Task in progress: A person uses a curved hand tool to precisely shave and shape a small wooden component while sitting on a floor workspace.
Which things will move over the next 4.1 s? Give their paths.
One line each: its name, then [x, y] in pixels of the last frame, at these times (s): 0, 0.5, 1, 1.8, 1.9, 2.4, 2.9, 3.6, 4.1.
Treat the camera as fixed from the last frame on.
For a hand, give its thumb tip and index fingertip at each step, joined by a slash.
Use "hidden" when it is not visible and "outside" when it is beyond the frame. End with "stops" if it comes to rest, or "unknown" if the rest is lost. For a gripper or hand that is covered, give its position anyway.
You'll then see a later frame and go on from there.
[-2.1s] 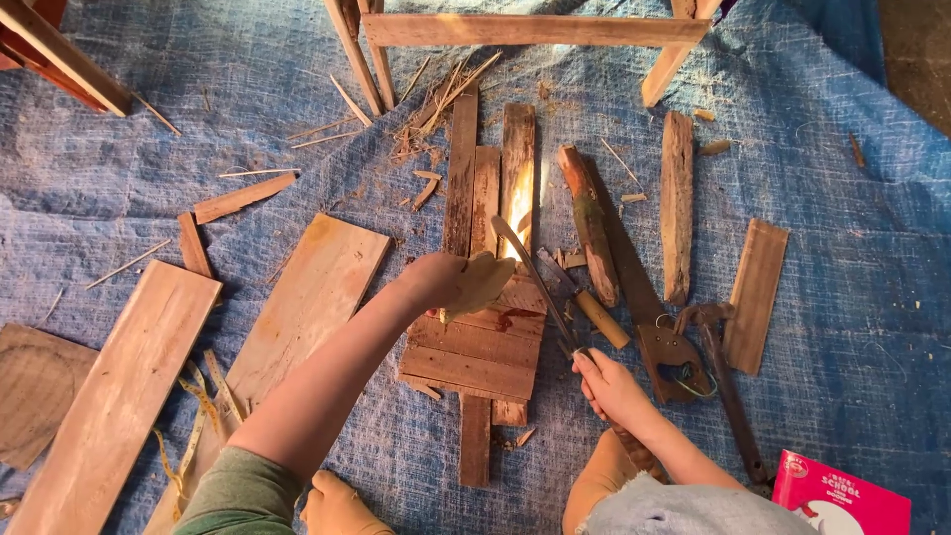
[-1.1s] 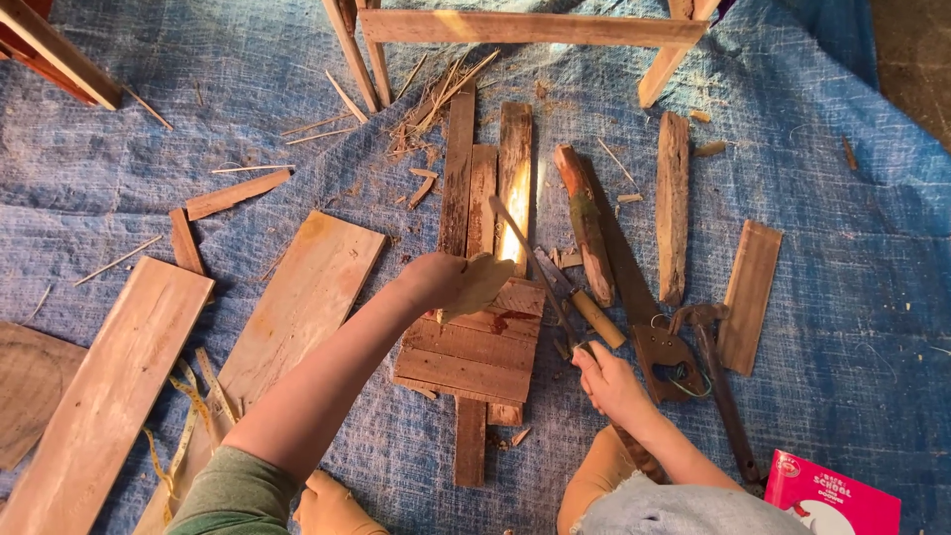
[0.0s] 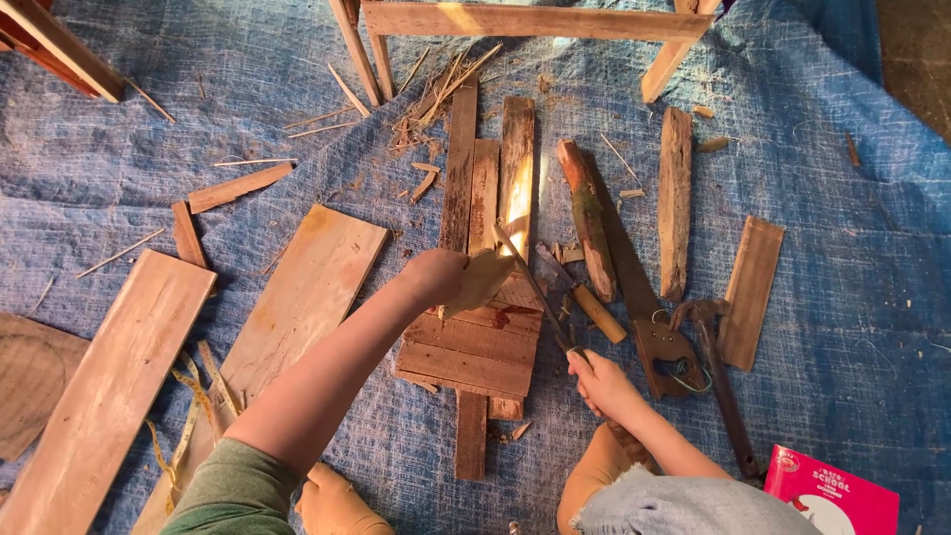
left hand: [457, 290]/[459, 275] [475, 281]/[466, 285] [463, 297]/[474, 288] [459, 283]/[460, 280] [500, 268]/[464, 312] [471, 296]/[478, 292] [488, 293]/[476, 292] [490, 269]/[467, 301] [506, 265]/[463, 304]

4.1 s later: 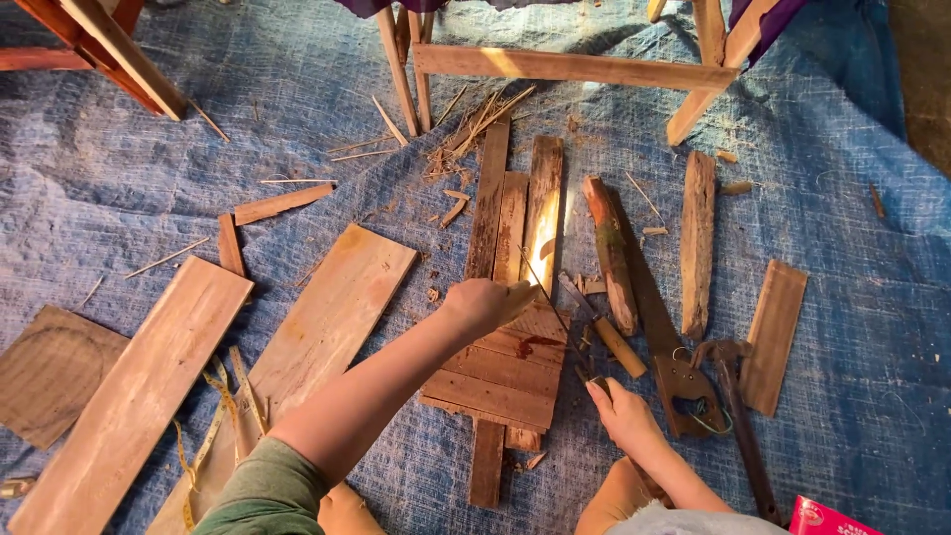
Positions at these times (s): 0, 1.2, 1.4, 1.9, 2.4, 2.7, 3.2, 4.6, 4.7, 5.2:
small lobed wooden cutout: [510, 305] [503, 305] [504, 308] [504, 309] [504, 310] [502, 309] [502, 312] [504, 311] [506, 308] [495, 322]
long-handled curved billhook knife: [581, 361] [592, 363] [591, 362] [589, 367] [586, 371] [580, 377] [582, 378] [584, 378] [584, 379] [597, 378]
left hand: [532, 289]/[488, 324] [527, 294]/[487, 324] [513, 304]/[489, 325] [513, 303]/[491, 330] [524, 302]/[506, 321] [520, 304]/[497, 319] [516, 307]/[494, 329] [496, 329]/[489, 326] [492, 332]/[495, 322] [456, 375]/[480, 331]
right hand: [592, 390]/[601, 403] [600, 382]/[598, 407] [601, 383]/[598, 407] [600, 385]/[595, 409] [597, 388]/[593, 413] [591, 395]/[591, 421] [593, 396]/[593, 423] stops

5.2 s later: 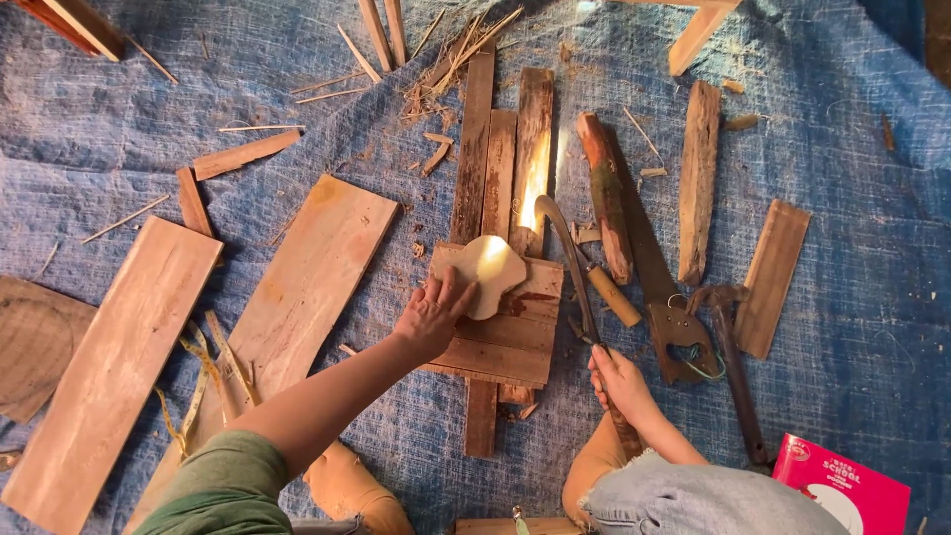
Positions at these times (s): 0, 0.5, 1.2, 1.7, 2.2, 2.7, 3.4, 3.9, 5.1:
small lobed wooden cutout: [487, 273] [490, 273] [519, 287] [533, 289] [549, 295] [568, 313] [538, 277] [502, 257] [501, 259]
long-handled curved billhook knife: [591, 327] [588, 337] [598, 332] [610, 332] [623, 322] [634, 306] [596, 294] [588, 317] [591, 312]
left hand: [448, 328]/[472, 283] [486, 320]/[465, 247] [512, 310]/[493, 249] [544, 273]/[529, 250] [525, 258]/[521, 256] [542, 275]/[541, 268] [525, 303]/[537, 270] [490, 264]/[495, 245] [498, 261]/[501, 244]
right hand: [599, 349]/[592, 373] [597, 357]/[590, 380] [607, 352]/[600, 375] [619, 350]/[611, 374] [631, 338]/[619, 360] [614, 331]/[618, 329] [597, 313]/[588, 324] [594, 327]/[600, 357] [598, 324]/[598, 347]

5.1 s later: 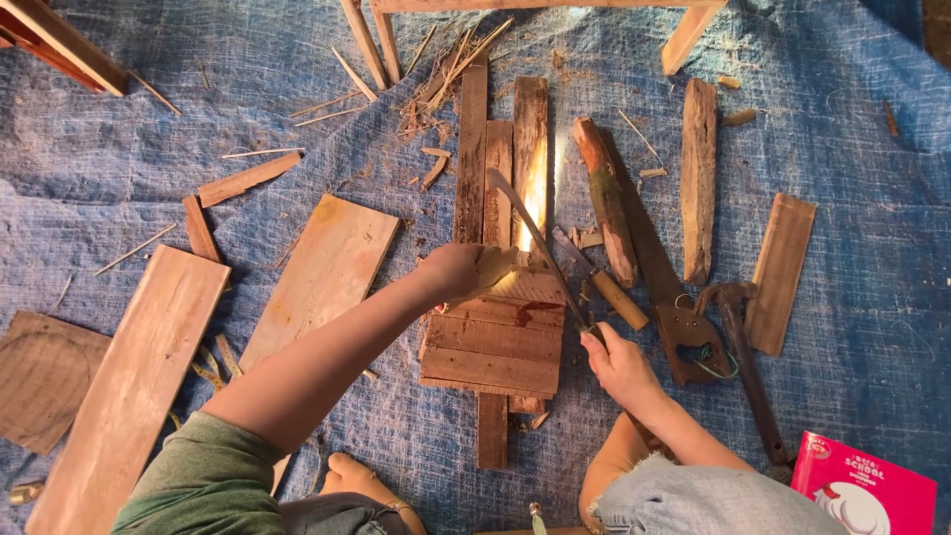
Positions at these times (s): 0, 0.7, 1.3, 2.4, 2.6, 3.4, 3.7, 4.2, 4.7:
small lobed wooden cutout: [489, 269] [488, 273] [489, 270] [493, 277] [490, 300] [481, 307] [481, 307] [501, 298] [489, 268]
long-handled curved billhook knife: [581, 318] [575, 329] [573, 320] [574, 328] [588, 329] [585, 355] [588, 351] [587, 351] [587, 342]
left hand: [483, 271]/[487, 254] [490, 281]/[491, 267] [481, 279]/[485, 256] [482, 285]/[486, 271] [469, 344]/[480, 299] [451, 331]/[439, 284] [400, 312]/[391, 269] [521, 329]/[484, 268] [503, 304]/[468, 216]
right hand: [588, 329]/[590, 352] [580, 343]/[586, 360] [581, 334]/[591, 346] [583, 342]/[583, 364] [596, 343]/[591, 364] [576, 378]/[587, 392] [578, 376]/[584, 381] [581, 377]/[586, 371] [581, 373]/[585, 368]

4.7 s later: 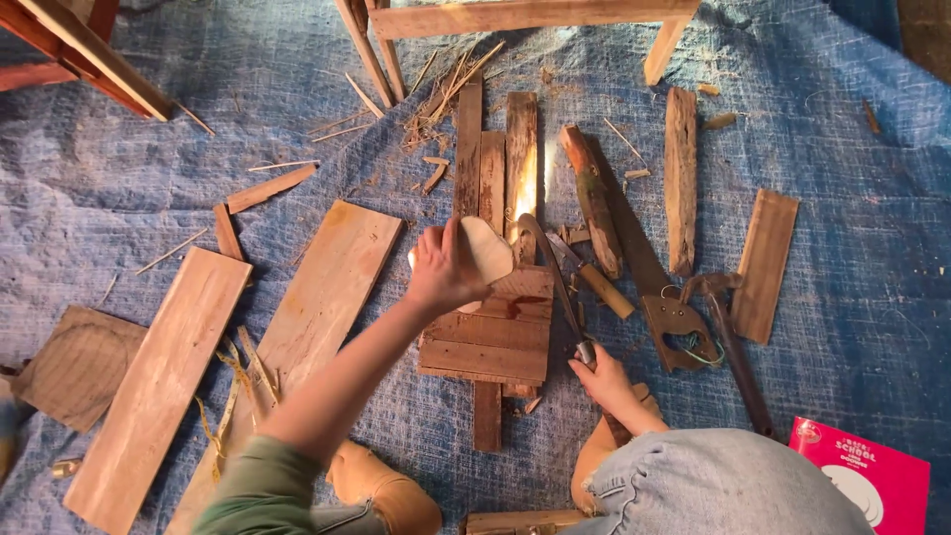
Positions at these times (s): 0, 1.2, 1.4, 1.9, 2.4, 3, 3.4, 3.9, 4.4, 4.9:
small lobed wooden cutout: [475, 260] [476, 264] [480, 275] [434, 279] [418, 277] [419, 284] stops
long-handled curved billhook knife: [578, 334] [588, 291] [604, 296] [548, 306] [516, 317] [515, 316] [510, 315] [505, 308] stops
left hand: [489, 293]/[455, 212] [473, 266]/[474, 266] [480, 278]/[472, 280] [429, 293]/[423, 280] [410, 292]/[404, 278] [411, 299]/[403, 288] stops
right hand: [572, 364]/[577, 360] [594, 318]/[598, 330] [608, 323]/[614, 291] [548, 322]/[559, 323] [519, 325]/[535, 337] [520, 325]/[531, 346] [520, 314]/[529, 343] [514, 311]/[524, 340] [514, 308]/[527, 335] [517, 308]/[530, 335]

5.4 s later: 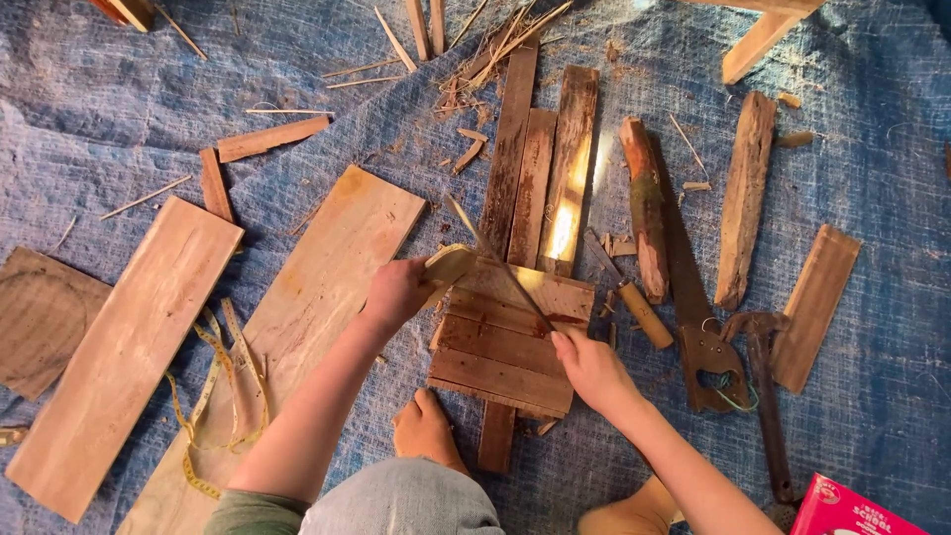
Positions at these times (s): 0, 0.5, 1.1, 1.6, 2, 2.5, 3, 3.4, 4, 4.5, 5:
small lobed wooden cutout: [444, 269] [444, 272] [446, 268] [439, 272] [446, 272] [449, 273] [448, 269] [449, 266] [447, 266] [450, 286] [503, 294]
long-handled curved billhook knife: [548, 325] [544, 333] [554, 334] [557, 324] [556, 327] [562, 328] [560, 326] [563, 328] [553, 332] [595, 327] [591, 348]
left hand: [434, 286]/[427, 273] [432, 287]/[429, 270] [434, 289]/[425, 278] [432, 286]/[422, 276] [433, 289]/[431, 271] [436, 287]/[433, 270] [437, 284]/[434, 266] [438, 284]/[434, 266] [436, 284]/[434, 262] [439, 290]/[440, 266] [471, 293]/[486, 283]
right hand: [557, 333]/[564, 360] [554, 337]/[559, 367] [566, 343]/[571, 375] [564, 331]/[568, 356] [567, 331]/[571, 360] [572, 331]/[575, 359] [567, 339]/[569, 351] [573, 334]/[576, 363] [564, 337]/[572, 369] [603, 337]/[602, 358] [588, 370]/[609, 355]

